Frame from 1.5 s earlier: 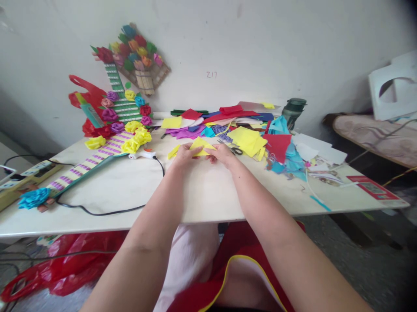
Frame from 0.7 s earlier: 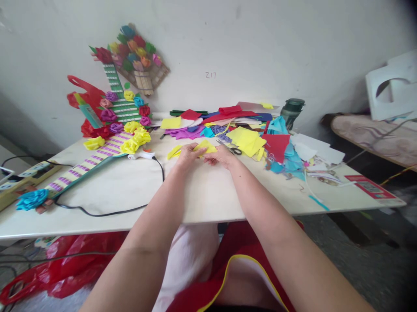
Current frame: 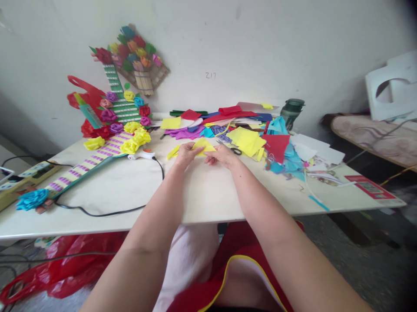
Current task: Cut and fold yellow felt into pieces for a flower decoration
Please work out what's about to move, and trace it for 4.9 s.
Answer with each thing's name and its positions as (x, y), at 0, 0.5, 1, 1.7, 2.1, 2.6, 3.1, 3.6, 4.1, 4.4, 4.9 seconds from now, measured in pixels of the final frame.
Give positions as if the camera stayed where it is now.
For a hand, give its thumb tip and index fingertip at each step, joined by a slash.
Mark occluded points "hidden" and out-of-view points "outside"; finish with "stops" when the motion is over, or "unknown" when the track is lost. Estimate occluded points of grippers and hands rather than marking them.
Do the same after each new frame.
left hand: (205, 148)/(197, 153) (205, 150)/(198, 156) (202, 149)/(197, 157) (203, 151)/(200, 153) (198, 150)/(202, 148) (197, 149)/(199, 146) (200, 151)/(200, 147) (197, 148)/(197, 140) (200, 148)/(202, 152) (204, 150)/(203, 153) (203, 152)/(202, 152)
right hand: (201, 154)/(206, 155) (204, 151)/(208, 153) (204, 149)/(210, 152) (205, 151)/(207, 151) (206, 150)/(206, 148) (207, 150)/(204, 147) (208, 147)/(205, 149) (205, 149)/(204, 146) (207, 146)/(206, 144) stops

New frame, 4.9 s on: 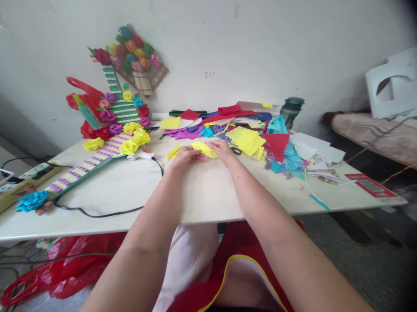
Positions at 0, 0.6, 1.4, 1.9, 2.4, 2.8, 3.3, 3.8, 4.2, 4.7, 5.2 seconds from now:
right hand: (206, 145)/(204, 144) (206, 148)/(207, 152) (205, 149)/(207, 153) (203, 149)/(208, 152) (204, 151)/(208, 156) (204, 147)/(206, 152) (205, 147)/(207, 151) (206, 146)/(208, 150) (203, 150)/(208, 153) stops

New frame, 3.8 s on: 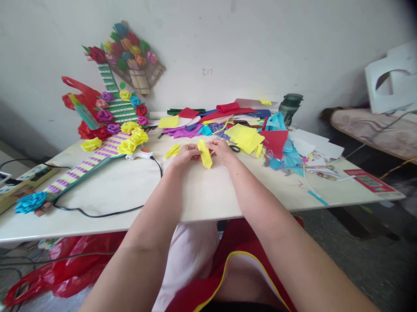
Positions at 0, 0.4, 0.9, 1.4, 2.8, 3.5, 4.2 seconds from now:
left hand: (202, 152)/(200, 153) (200, 149)/(197, 150) (202, 146)/(199, 149) (201, 146)/(199, 147) (201, 147)/(196, 150) (198, 143)/(196, 149) (201, 152)/(198, 151)

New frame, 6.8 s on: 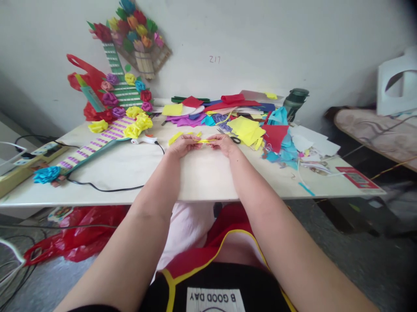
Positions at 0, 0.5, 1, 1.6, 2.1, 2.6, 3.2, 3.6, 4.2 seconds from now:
left hand: (198, 142)/(199, 139) (198, 140)/(199, 140) (198, 141)/(197, 140) (197, 139)/(196, 139) (198, 134)/(196, 136) (204, 142)/(199, 141) (203, 140)/(199, 140) (197, 134)/(196, 136) (203, 138)/(199, 143)

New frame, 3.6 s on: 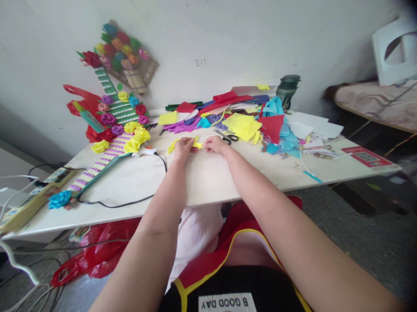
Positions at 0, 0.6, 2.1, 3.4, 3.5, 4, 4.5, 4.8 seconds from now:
right hand: (202, 146)/(205, 148) (203, 144)/(205, 146) (198, 147)/(204, 149) (196, 148)/(203, 152) (194, 148)/(202, 152) (199, 141)/(200, 147) stops

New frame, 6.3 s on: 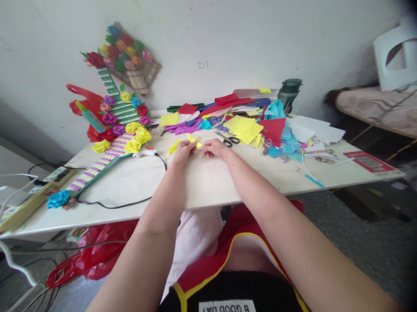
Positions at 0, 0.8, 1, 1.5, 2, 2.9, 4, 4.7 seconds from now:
yellow felt piece: (196, 143) (197, 145) (196, 144) (198, 141) (196, 141) (204, 148) (200, 150) (200, 150)
left hand: (198, 141)/(193, 148) (193, 138)/(191, 145) (190, 137)/(190, 144) (193, 136)/(192, 142) (196, 138)/(192, 143) (208, 148)/(203, 149) (183, 137)/(182, 141) (156, 142)/(157, 138)
right hand: (196, 149)/(203, 152) (200, 149)/(204, 151) (199, 149)/(203, 151) (199, 146)/(204, 148) (196, 152)/(204, 154) (206, 138)/(211, 142) (218, 134)/(217, 137) (205, 141)/(204, 144)

